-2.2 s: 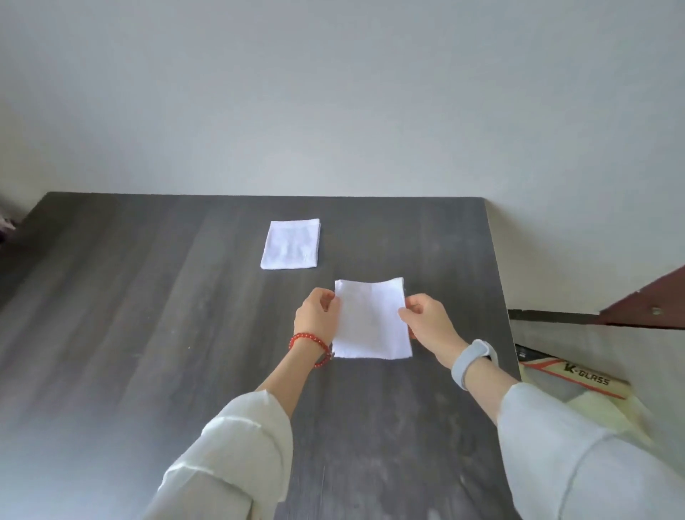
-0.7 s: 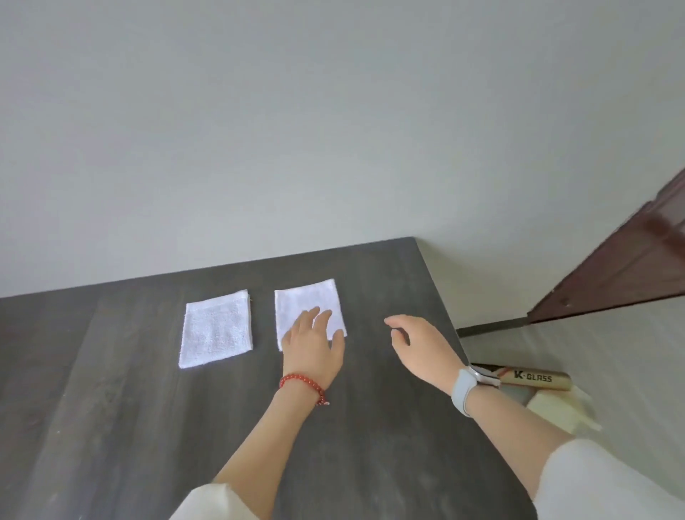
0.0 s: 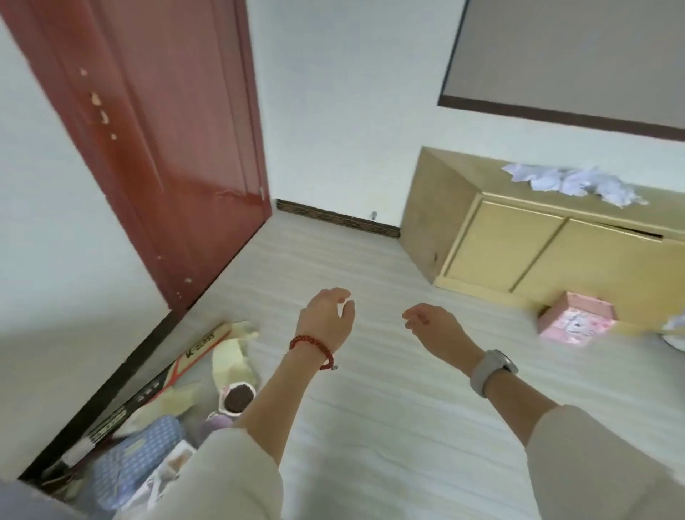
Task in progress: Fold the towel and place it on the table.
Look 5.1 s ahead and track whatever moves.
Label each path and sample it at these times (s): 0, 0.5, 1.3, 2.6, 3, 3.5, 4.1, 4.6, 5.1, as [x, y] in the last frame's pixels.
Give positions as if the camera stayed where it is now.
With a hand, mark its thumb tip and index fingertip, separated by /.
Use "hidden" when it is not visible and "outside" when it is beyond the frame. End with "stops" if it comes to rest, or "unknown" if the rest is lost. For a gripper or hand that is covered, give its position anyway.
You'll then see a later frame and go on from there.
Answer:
white towel with label: hidden hidden [660, 149] [678, 147] outside outside outside outside outside
left hand: [350, 301]/[349, 293] [528, 210]/[527, 211] [638, 191]/[637, 192] [655, 159]/[644, 158] outside outside outside outside outside
right hand: [412, 314]/[401, 317] [593, 244]/[580, 244] outside/[681, 210] [684, 147]/[679, 147] outside outside outside outside outside

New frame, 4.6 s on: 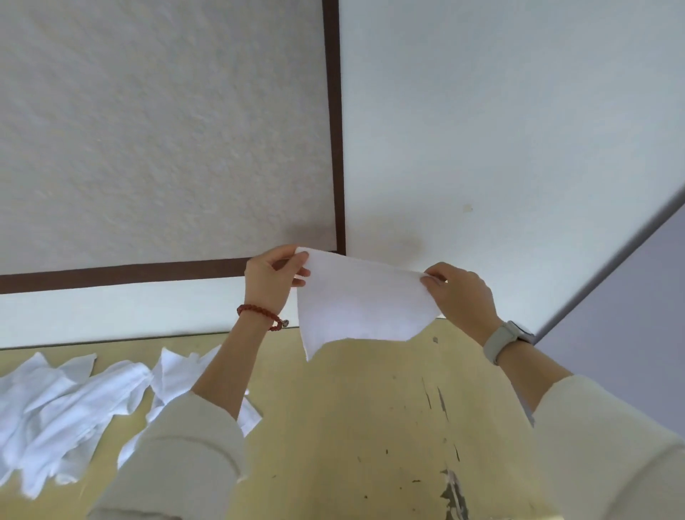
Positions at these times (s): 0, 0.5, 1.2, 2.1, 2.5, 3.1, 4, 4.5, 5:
white towel with label: [362, 302] [378, 422] [386, 414] [380, 410] [377, 408] [376, 403] [375, 404] [348, 408] [339, 407]
left hand: [302, 255]/[307, 250] [313, 469]/[310, 474] [321, 405]/[325, 416] [333, 391]/[334, 380] [361, 393]/[360, 393] [357, 385]/[360, 389] [361, 416]/[354, 396] [312, 410]/[320, 391] [367, 463]/[359, 435]
right hand: [428, 273]/[426, 276] [438, 456]/[445, 462] [437, 386]/[434, 388] [413, 383]/[408, 379] [385, 391]/[385, 391] [385, 379]/[383, 387] [375, 418]/[368, 395] [402, 415]/[400, 415] [395, 434]/[398, 433]

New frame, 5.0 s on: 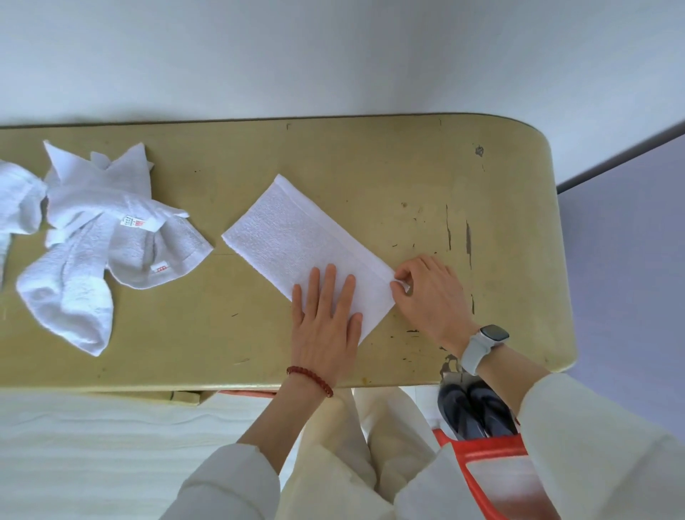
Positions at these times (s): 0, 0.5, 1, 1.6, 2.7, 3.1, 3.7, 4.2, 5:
white towel with label: [310, 252] [310, 256] [307, 244] [306, 248] [340, 273] [332, 269] [323, 262] [318, 262] [327, 257]
left hand: [354, 310]/[346, 277] [348, 308]/[345, 277] [345, 316]/[334, 306] [314, 334]/[319, 329] [350, 345]/[355, 334] [301, 276]/[312, 291] [278, 240]/[279, 254] [290, 260]/[285, 238] [307, 286]/[289, 263]
right hand: [395, 279]/[399, 278] [404, 274]/[396, 277] [407, 288]/[397, 289] [398, 293]/[388, 302] [423, 317]/[411, 311] [376, 236]/[364, 219] [340, 201]/[339, 198] [334, 235]/[323, 209] [354, 225]/[373, 221]

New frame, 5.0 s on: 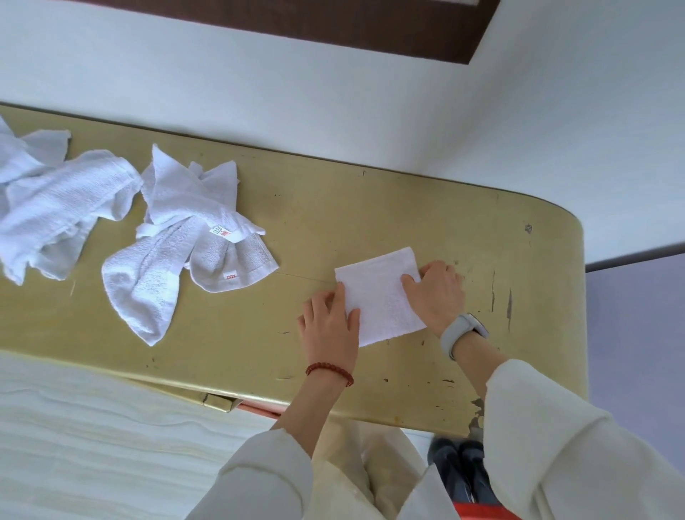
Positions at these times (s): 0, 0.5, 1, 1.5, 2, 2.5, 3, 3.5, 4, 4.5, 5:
white towel with label: [378, 296] [372, 290] [397, 284] outside hidden hidden hidden hidden hidden hidden hidden
left hand: [355, 319]/[342, 294] [338, 291]/[330, 271] [336, 271]/[355, 275] outside/[68, 491] unknown
right hand: [408, 273]/[424, 272] [405, 261]/[403, 278] [442, 238]/[420, 236] [102, 440]/[90, 462] unknown

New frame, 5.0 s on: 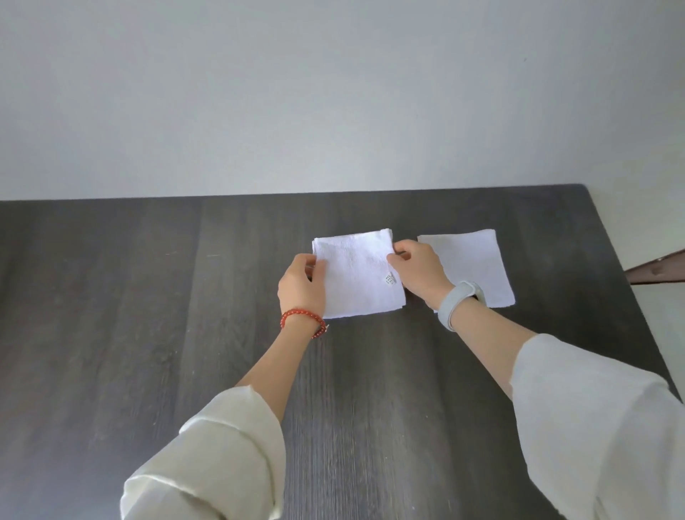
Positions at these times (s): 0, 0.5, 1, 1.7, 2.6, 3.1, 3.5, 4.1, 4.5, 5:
white towel with label: [358, 273] [357, 273] [375, 283] hidden hidden hidden hidden hidden hidden hidden
left hand: [317, 259]/[318, 260] [342, 271]/[325, 239] [439, 283]/[423, 255] unknown
right hand: [391, 252]/[386, 253] [371, 265]/[379, 234] [536, 294]/[508, 279] unknown

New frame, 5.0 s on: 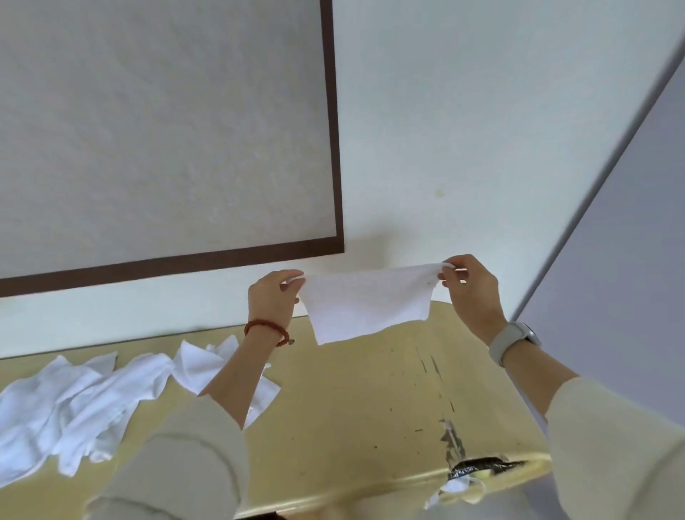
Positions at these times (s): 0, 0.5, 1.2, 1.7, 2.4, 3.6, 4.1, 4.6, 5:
white towel with red tag: [369, 300] [375, 412] [376, 407] [375, 407] [369, 408] [370, 407] [351, 399] [337, 394] [336, 395]
left hand: [298, 278]/[303, 274] [318, 450]/[317, 449] [322, 372]/[323, 377] [328, 374]/[324, 368] [348, 379]/[347, 379] [353, 399]/[347, 380] [330, 383]/[333, 365] [366, 427]/[357, 407] [374, 445]/[359, 412]
right hand: [449, 265]/[442, 266] [444, 432]/[442, 438] [425, 369]/[422, 374] [419, 368]/[419, 360] [379, 372]/[379, 378] [377, 385]/[375, 378] [408, 386]/[405, 389] [393, 414]/[394, 412] [397, 410]/[400, 414]

